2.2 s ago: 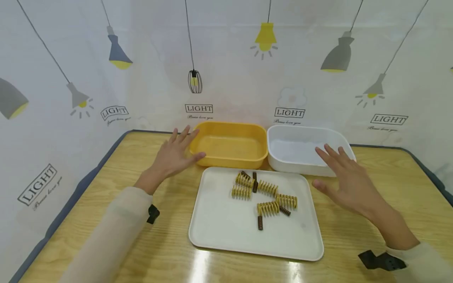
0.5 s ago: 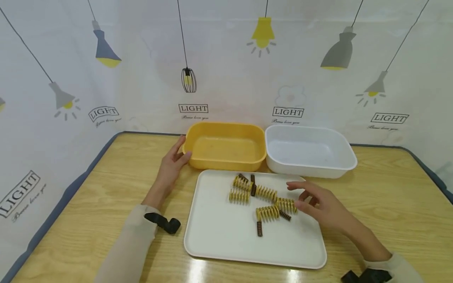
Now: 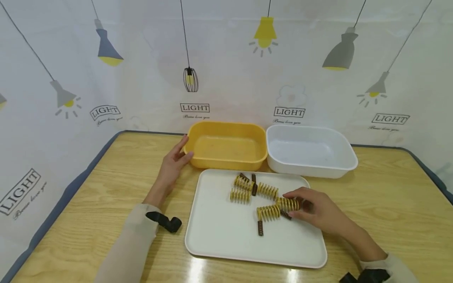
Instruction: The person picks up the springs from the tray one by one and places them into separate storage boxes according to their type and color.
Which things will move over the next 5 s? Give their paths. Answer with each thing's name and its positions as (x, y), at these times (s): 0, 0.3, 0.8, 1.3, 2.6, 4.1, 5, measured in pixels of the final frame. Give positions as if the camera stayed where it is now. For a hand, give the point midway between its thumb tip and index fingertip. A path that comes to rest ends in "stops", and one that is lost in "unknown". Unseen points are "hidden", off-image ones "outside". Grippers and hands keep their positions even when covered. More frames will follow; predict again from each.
large yellow spring: (288, 204) (288, 204) (288, 205) (286, 197) (262, 162) (230, 143) (216, 149)
right hand: (284, 201) (286, 201) (286, 202) (285, 195) (262, 164) (230, 144) (218, 149)

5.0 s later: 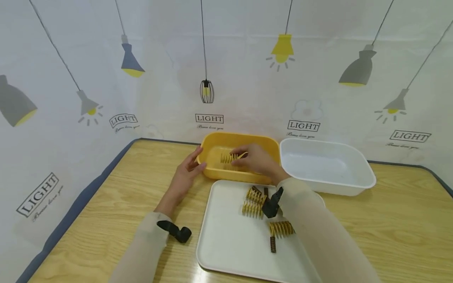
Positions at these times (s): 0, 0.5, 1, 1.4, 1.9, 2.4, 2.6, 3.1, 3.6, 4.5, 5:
large yellow spring: (229, 159) (230, 163) (230, 164) (231, 159) (231, 149) stops
right hand: (231, 159) (230, 161) (230, 161) (235, 152) (237, 147) (247, 153) (258, 164) (285, 190) (289, 208) (295, 228) (295, 227)

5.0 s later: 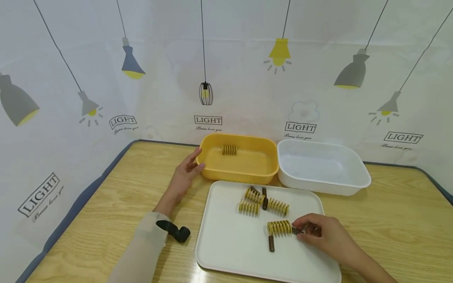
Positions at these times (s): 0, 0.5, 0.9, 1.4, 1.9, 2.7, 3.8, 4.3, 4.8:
small brown spring: (298, 230) (298, 230) (298, 231) (299, 232) (298, 228) (299, 211) (273, 178) (269, 171) (277, 164)
right hand: (292, 226) (294, 226) (295, 228) (295, 229) (294, 226) (295, 211) (271, 178) (267, 172) (274, 165)

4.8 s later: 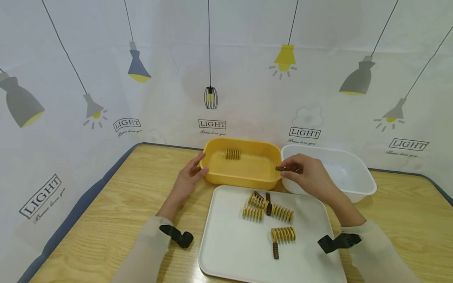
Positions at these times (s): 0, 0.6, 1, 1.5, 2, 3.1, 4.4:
small brown spring: (282, 168) (289, 162) (291, 161) (292, 162) (294, 167) (295, 162) (295, 162)
right hand: (279, 169) (285, 164) (287, 162) (289, 162) (291, 168) (295, 159) (287, 211)

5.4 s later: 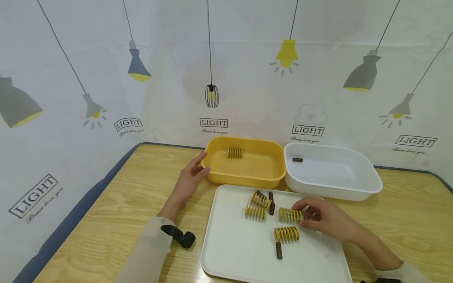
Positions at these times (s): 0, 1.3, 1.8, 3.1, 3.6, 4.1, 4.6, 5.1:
large yellow spring: (290, 215) (292, 218) (295, 212) (264, 170) (257, 166) (253, 166) stops
right hand: (292, 214) (291, 216) (293, 211) (262, 171) (256, 165) (252, 165) stops

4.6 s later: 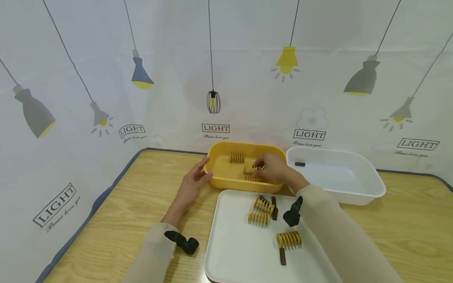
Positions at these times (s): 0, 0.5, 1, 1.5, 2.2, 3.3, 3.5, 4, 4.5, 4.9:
large yellow spring: (253, 171) (254, 173) (255, 168) (257, 160) stops
right hand: (252, 170) (253, 171) (255, 164) (259, 163) (285, 200) (292, 230) (290, 232) (288, 233) stops

